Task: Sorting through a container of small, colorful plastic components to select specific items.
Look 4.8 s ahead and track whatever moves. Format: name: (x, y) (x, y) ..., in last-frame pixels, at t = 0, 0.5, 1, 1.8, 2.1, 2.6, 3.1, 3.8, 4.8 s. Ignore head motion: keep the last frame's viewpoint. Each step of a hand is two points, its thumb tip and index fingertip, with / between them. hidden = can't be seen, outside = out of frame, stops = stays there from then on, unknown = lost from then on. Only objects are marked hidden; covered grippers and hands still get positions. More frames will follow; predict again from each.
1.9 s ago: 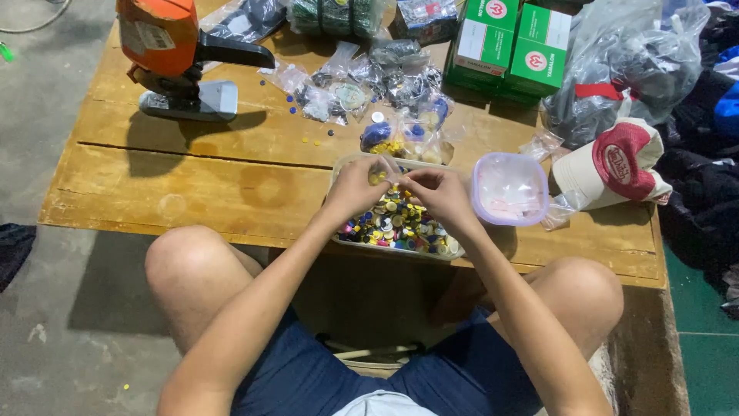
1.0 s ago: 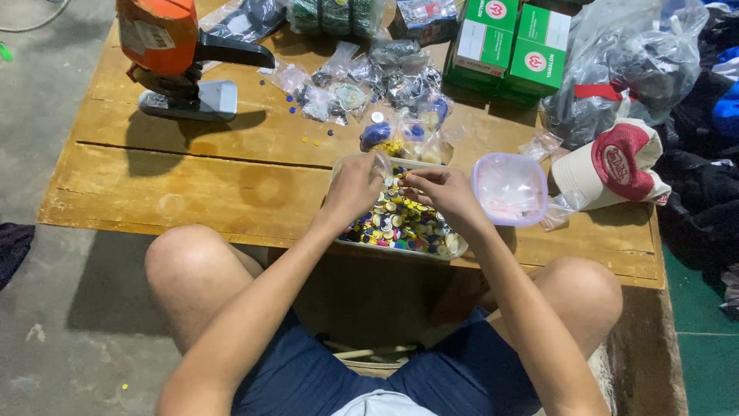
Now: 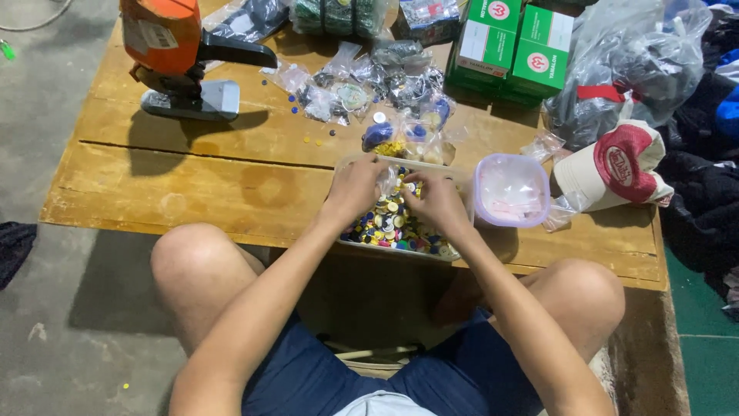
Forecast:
small clear plastic bag: (387, 179) (383, 174) (389, 173) (403, 177) (387, 179) (386, 190) (384, 187) (389, 180) (389, 176)
left hand: (376, 185)/(384, 175) (375, 183)/(383, 174) (398, 175)/(394, 172) (413, 187)/(418, 174) (383, 193)/(388, 184) (375, 198)/(377, 193) (372, 198)/(373, 195) (395, 192)/(394, 187) (396, 192)/(392, 178)
right hand: (404, 190)/(403, 180) (403, 189)/(407, 186) (403, 186)/(402, 180) (420, 167)/(405, 177) (405, 180)/(405, 184) (398, 201)/(400, 197) (408, 198)/(410, 188) (405, 193)/(408, 188) (402, 195)/(413, 196)

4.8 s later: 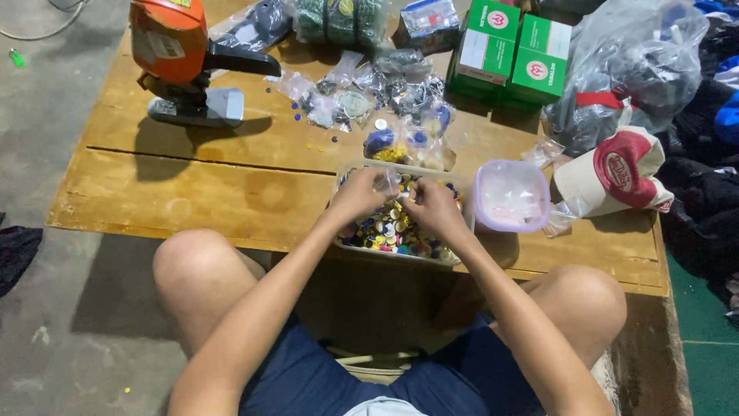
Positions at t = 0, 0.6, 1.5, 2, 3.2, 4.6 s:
small clear plastic bag: (389, 183) (387, 178) (386, 191) (383, 185) (382, 179) (375, 167)
left hand: (396, 198)/(392, 184) (386, 189)/(391, 174) (379, 201)/(377, 196) (393, 185)/(392, 186) (392, 181)/(389, 186) (392, 174)/(397, 168)
right hand: (402, 201)/(413, 202) (422, 169)/(424, 183) (421, 204)/(427, 205) (398, 194)/(395, 197) (413, 189)/(407, 200) (416, 193)/(408, 194)

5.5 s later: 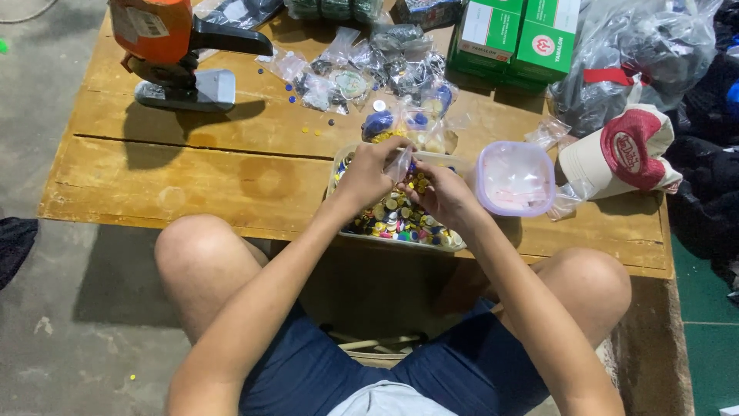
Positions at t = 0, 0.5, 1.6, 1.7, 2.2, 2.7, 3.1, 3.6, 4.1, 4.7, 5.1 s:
small clear plastic bag: (398, 164) (379, 159) (393, 184) (395, 185) (402, 182) (381, 163) (384, 185) (394, 183) (386, 178) (398, 172) (382, 165)
handful of yellow plastic buttons: (420, 183) (431, 183) (423, 182) (427, 181) (426, 182) hidden hidden hidden hidden hidden (438, 165)
left hand: (398, 170)/(417, 149) (376, 166)/(387, 159) (381, 188)/(396, 178) (383, 189)/(397, 181) (391, 188)/(403, 179) (376, 169)/(386, 159) (377, 191)/(389, 178) (395, 184)/(396, 179) (393, 183)/(394, 170) (390, 176)/(407, 163) (372, 170)/(387, 156)
right hand: (412, 161)/(403, 168) (421, 165)/(413, 165) (417, 182)/(417, 174) (421, 177)/(422, 171) (421, 185)/(418, 180) (409, 177)/(410, 173) (407, 192)/(410, 183) (413, 194)/(411, 186) (397, 176)/(397, 177) (407, 168)/(404, 169) (434, 154)/(430, 160)

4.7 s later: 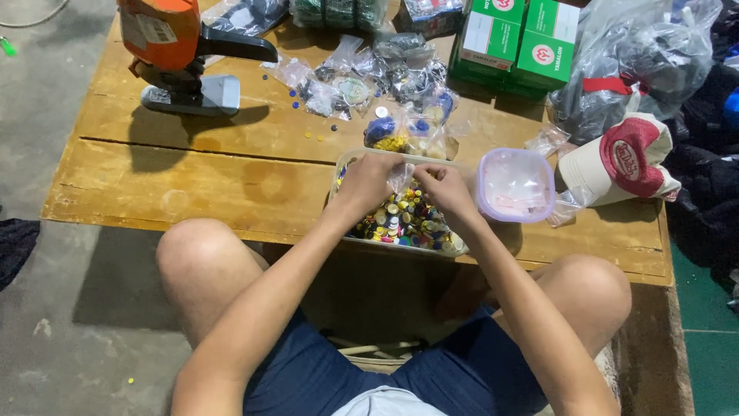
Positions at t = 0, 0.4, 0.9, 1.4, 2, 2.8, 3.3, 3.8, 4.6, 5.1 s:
small clear plastic bag: (400, 177) (384, 169) (393, 190) (383, 172) (396, 192) (400, 191) (390, 170) (396, 169) (389, 184) (390, 189)
handful of yellow plastic buttons: hidden (439, 171) (439, 177) (435, 175) hidden hidden hidden (422, 188) hidden hidden
left hand: (392, 181)/(408, 168) (374, 174)/(389, 161) (381, 195)/(398, 185) (378, 176)/(385, 164) (389, 199)/(402, 186) (393, 184)/(402, 185) (388, 175)/(400, 164) (404, 168)/(407, 160) (380, 186)/(393, 177) (380, 194)/(394, 185)
right hand: (409, 173)/(406, 174) (435, 159)/(431, 165) (439, 158)/(420, 157) (424, 154)/(424, 165) (430, 157)/(449, 178) (432, 168)/(415, 160) (427, 173)/(412, 168) (418, 169)/(408, 173) (415, 184)/(407, 184) (407, 197)/(403, 193)

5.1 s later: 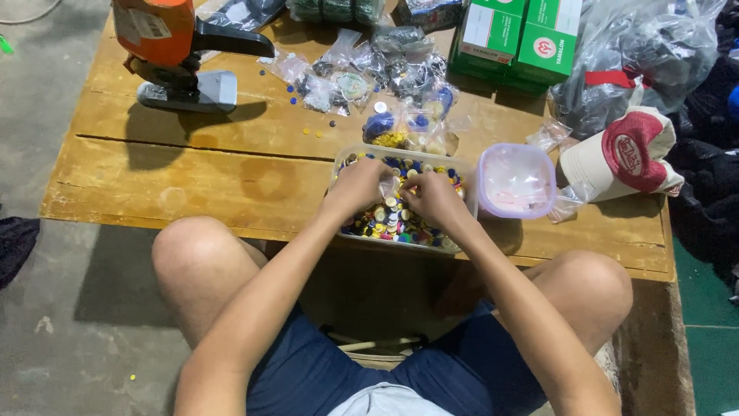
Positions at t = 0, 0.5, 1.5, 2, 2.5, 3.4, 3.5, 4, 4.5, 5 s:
small clear plastic bag: (389, 186) (400, 171) (418, 187) (403, 166) (399, 175) stops
handful of yellow plastic buttons: hidden (418, 188) (427, 177) (431, 172) (425, 175) (415, 164) (414, 165) (413, 164) (401, 173) (399, 174)
left hand: (379, 191)/(392, 182) (408, 174)/(412, 160) (414, 189)/(421, 175) (398, 175)/(408, 157) (408, 183)/(397, 175) (415, 183)/(394, 186) (411, 184)/(393, 186) (409, 185)/(391, 184) (396, 186)/(386, 181) (404, 186)/(392, 187)
right hand: (406, 193)/(402, 190) (416, 162)/(408, 171) (424, 157)/(412, 157) (435, 151)/(417, 150) (431, 185)/(409, 155) (421, 175)/(402, 144) (422, 176)/(400, 144) (421, 178)/(401, 142) (397, 182)/(390, 150) (411, 179)/(387, 151)

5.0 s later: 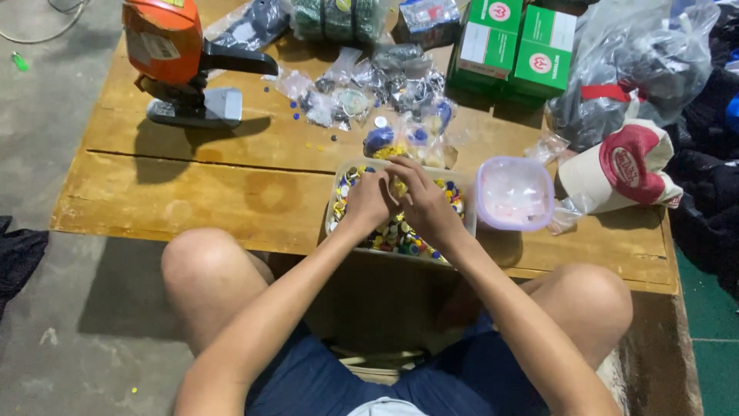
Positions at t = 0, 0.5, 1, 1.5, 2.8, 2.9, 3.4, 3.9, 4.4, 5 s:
small clear plastic bag: (396, 187) (386, 180) (388, 185) (385, 183) (392, 176) (393, 177) (388, 181) (395, 182) (383, 169) (389, 176)
left hand: (403, 199)/(392, 200) (398, 180)/(380, 179) (396, 186)/(383, 186) (397, 179)/(393, 180) (405, 176)/(393, 179) (405, 173)/(393, 176) (399, 183)/(386, 188) (412, 180)/(401, 186) (400, 166)/(392, 170) (405, 178)/(387, 177)
right hand: (410, 192)/(386, 165) (427, 188)/(428, 177) (421, 196)/(419, 188) (421, 200)/(402, 184) (387, 215)/(405, 182) (381, 234)/(404, 180) (383, 231)/(401, 183) (398, 211)/(405, 189) (414, 198)/(413, 179) (406, 197)/(404, 175)

